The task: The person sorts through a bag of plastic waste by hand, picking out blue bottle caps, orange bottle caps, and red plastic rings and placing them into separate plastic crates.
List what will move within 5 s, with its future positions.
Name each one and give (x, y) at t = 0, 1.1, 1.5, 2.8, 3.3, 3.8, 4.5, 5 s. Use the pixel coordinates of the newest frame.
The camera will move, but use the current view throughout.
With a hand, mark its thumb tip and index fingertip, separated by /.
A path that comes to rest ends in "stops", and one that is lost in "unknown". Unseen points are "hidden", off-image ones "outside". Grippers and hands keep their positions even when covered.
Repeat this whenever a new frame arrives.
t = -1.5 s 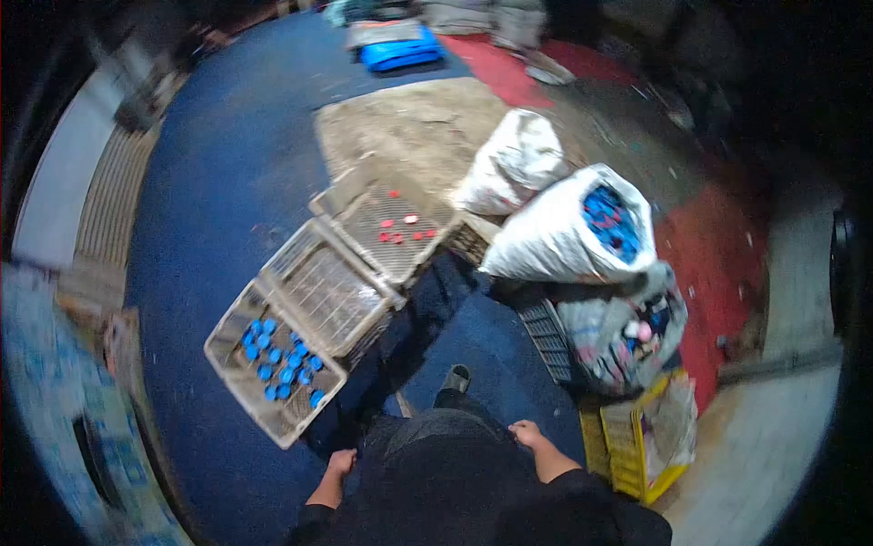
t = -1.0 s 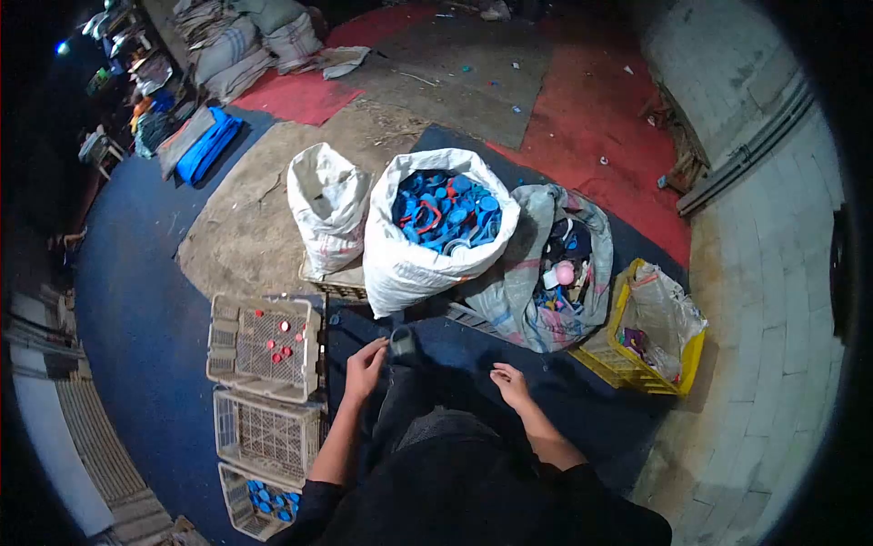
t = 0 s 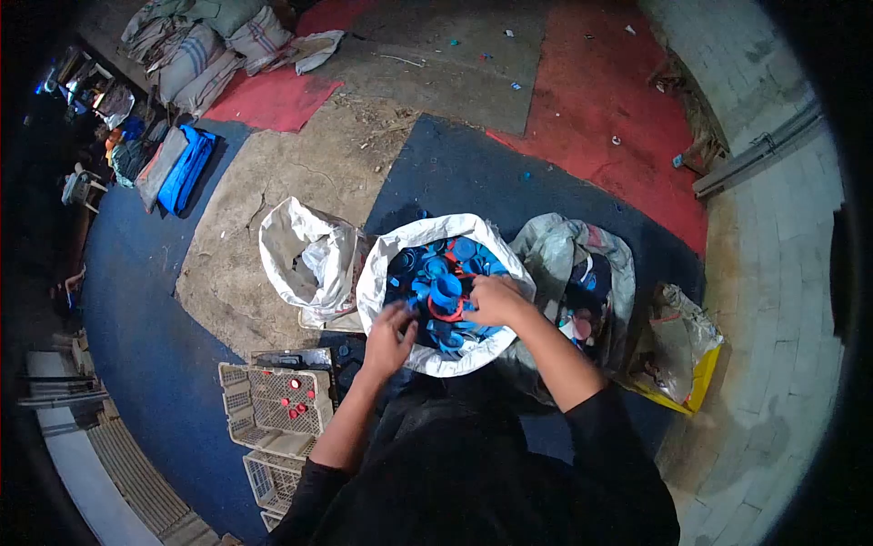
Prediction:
handful of orange bottle caps: hidden hidden hidden (430, 303) (447, 317) (409, 341) (393, 353) (416, 347)
red plastic ring with handle: (447, 306) (513, 302) stops
left hand: (413, 329)/(415, 314) (420, 336)/(422, 319) (414, 337)/(417, 321) (425, 358)/(435, 350) (420, 338)/(435, 331) (400, 322)/(414, 326) (388, 335)/(400, 335) (405, 325)/(429, 331)
right hand: (468, 317)/(474, 304) (448, 297)/(450, 291) (437, 306)/(432, 304) (429, 315)/(430, 297) (455, 324)/(449, 320) (430, 326)/(440, 320) (426, 313)/(432, 303) (461, 327)/(452, 318)

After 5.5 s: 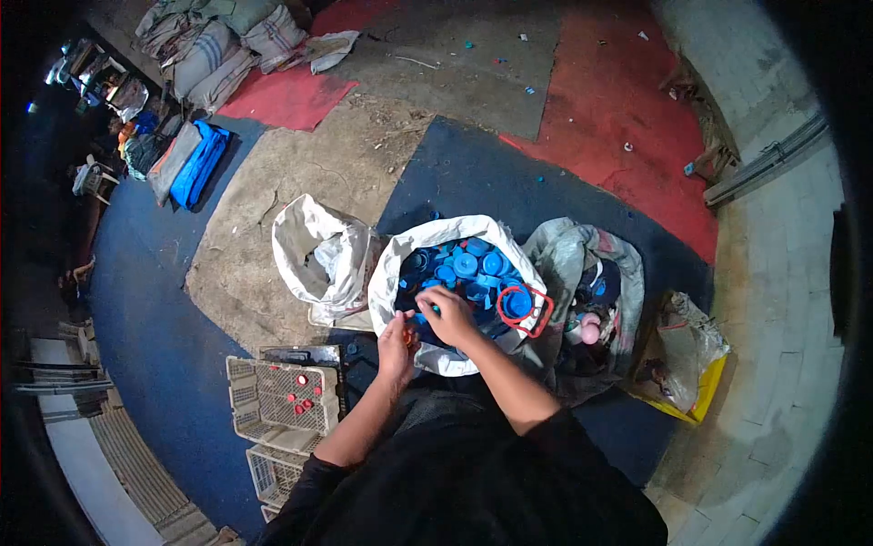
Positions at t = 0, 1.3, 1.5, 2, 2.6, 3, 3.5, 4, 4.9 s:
handful of orange bottle caps: (411, 337) (403, 354) (417, 350) (421, 347) (432, 340) (410, 349) (396, 365) stops
yellow-orange bottle cap: hidden (438, 296) (452, 309) (454, 322) (443, 336) hidden hidden hidden hidden
left hand: (399, 314)/(415, 314) (401, 329)/(410, 321) (413, 323)/(428, 321) (415, 320)/(432, 322) (399, 316)/(440, 313) (396, 324)/(413, 331) (392, 338)/(406, 339) stops
right hand: (420, 313)/(419, 307) (442, 298)/(439, 300) (465, 306)/(454, 306) (454, 331)/(469, 292) (447, 347)/(447, 327) (434, 336)/(432, 326) (428, 327)/(427, 315) (440, 323)/(442, 314) (424, 322)/(427, 316)

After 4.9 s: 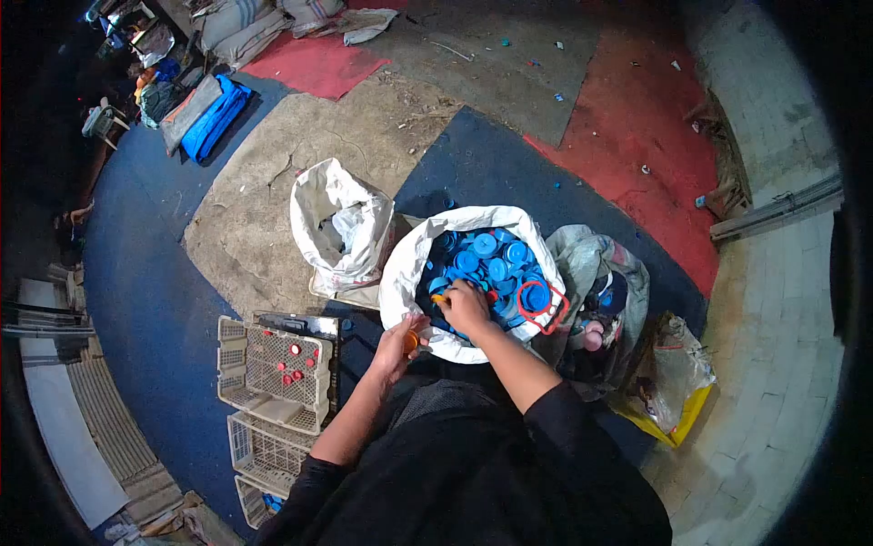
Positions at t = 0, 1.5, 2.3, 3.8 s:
right hand: (442, 305)/(446, 299) (475, 319)/(464, 313) (475, 318)/(473, 313) (443, 309)/(443, 295)

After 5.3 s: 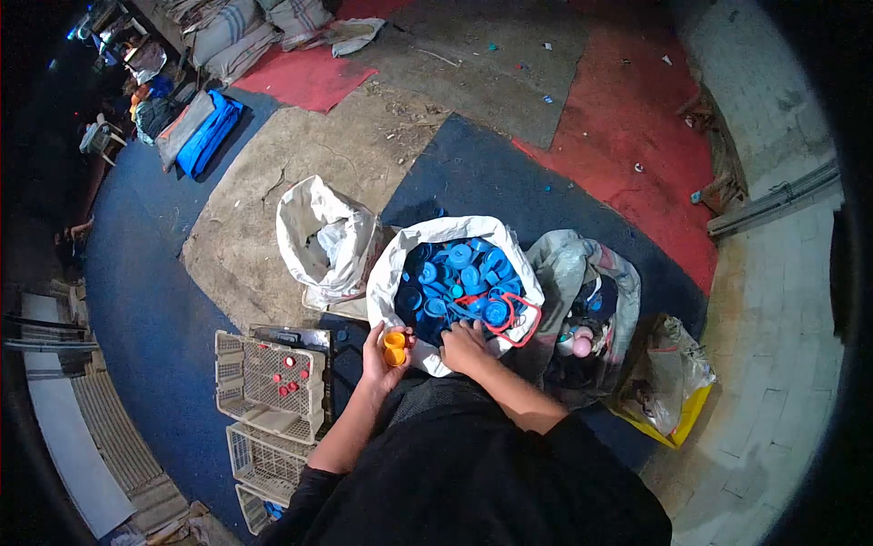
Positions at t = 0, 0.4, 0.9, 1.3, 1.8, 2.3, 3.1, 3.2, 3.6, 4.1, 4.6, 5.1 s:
handful of orange bottle caps: (394, 348) (397, 344) (400, 349) (399, 351) (400, 355) (399, 356) (417, 351) (415, 348) (397, 352) (398, 346) (401, 349) (402, 353)
left hand: (381, 321)/(401, 329) (389, 321)/(402, 335) (394, 328)/(405, 341) (394, 331)/(405, 343) (393, 335)/(406, 348) (393, 335)/(407, 348) (410, 322)/(431, 328) (410, 326)/(426, 333) (392, 330)/(403, 332) (384, 325)/(404, 321) (394, 330)/(411, 329) (397, 333)/(414, 331)
right hand: (442, 351)/(443, 335) (465, 321)/(460, 310) (452, 321)/(452, 305) (444, 323)/(451, 315) (442, 342)/(448, 331) (448, 344)/(450, 322) (423, 365)/(421, 356) (421, 365)/(416, 353) (458, 339)/(466, 338) (461, 324)/(455, 314) (462, 317)/(457, 316) (459, 316)/(460, 313)

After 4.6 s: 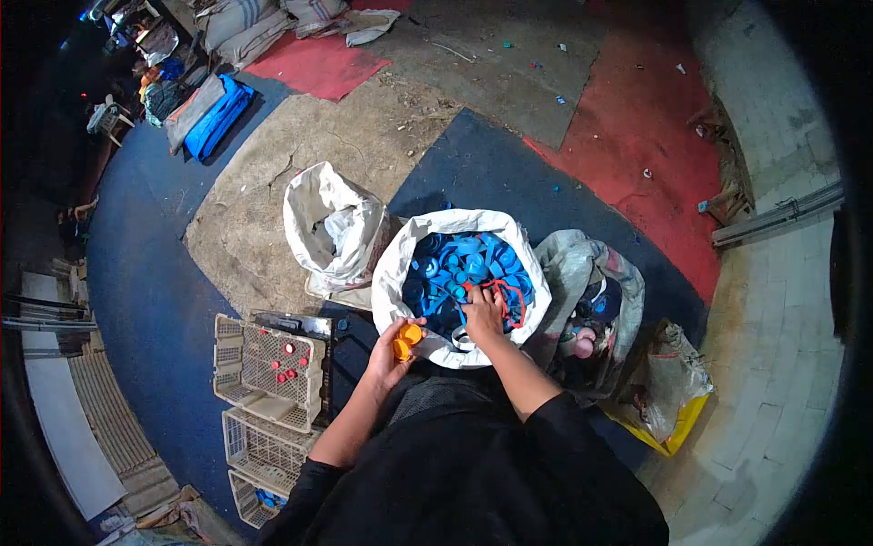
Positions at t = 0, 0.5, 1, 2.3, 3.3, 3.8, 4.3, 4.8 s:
handful of orange bottle caps: (406, 340) (407, 344) (408, 346) (434, 320) (437, 323) (435, 333) (414, 326) (417, 314)
dark orange bottle cap: hidden hidden hidden (468, 298) (475, 306) (443, 315) (416, 319) (423, 307)
left hand: (400, 320)/(417, 320) (403, 323)/(419, 323) (404, 324)/(416, 327) (429, 296)/(448, 299) (442, 308)/(451, 310) (438, 316)/(452, 313) (408, 305)/(423, 307) (403, 293)/(424, 290)
right hand: (468, 311)/(463, 310) (465, 310)/(466, 307) (462, 308)/(464, 307) (475, 306)/(467, 297) (470, 317)/(479, 299) (454, 321)/(452, 309) (445, 305)/(448, 298) (467, 308)/(470, 297)

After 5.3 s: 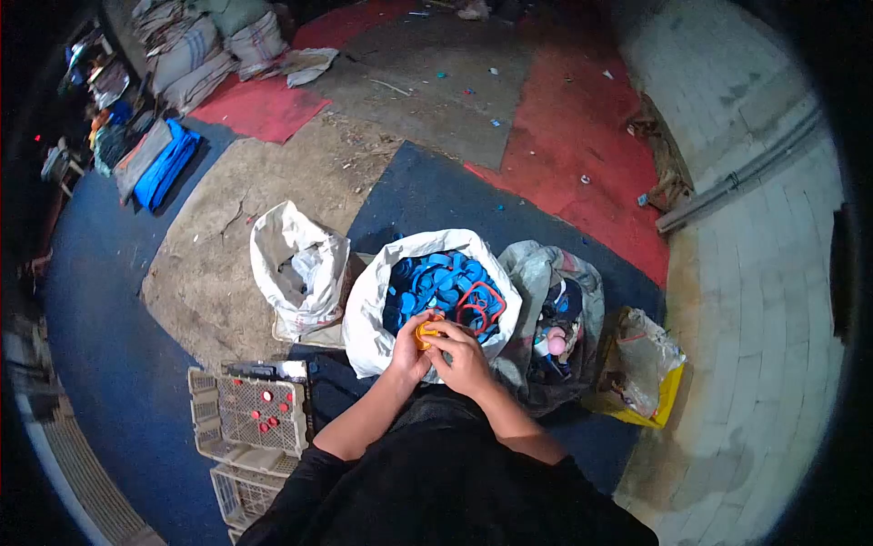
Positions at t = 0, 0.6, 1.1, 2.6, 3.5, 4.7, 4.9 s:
handful of orange bottle caps: (427, 336) (386, 369) (344, 470) (270, 506) (270, 506) hidden hidden
dark orange bottle cap: (392, 357) (371, 394) hidden hidden hidden hidden hidden
left hand: (423, 314)/(433, 313) (370, 406)/(358, 387) (334, 545)/(323, 542) outside (370, 429)/(371, 421) (405, 381)/(415, 368) (405, 376)/(416, 366)
right hand: (434, 348)/(427, 333) (377, 382)/(362, 380) (329, 534)/(319, 531) (340, 514)/(343, 511) (473, 305)/(480, 282) (423, 335)/(430, 305) (439, 343)/(451, 310)

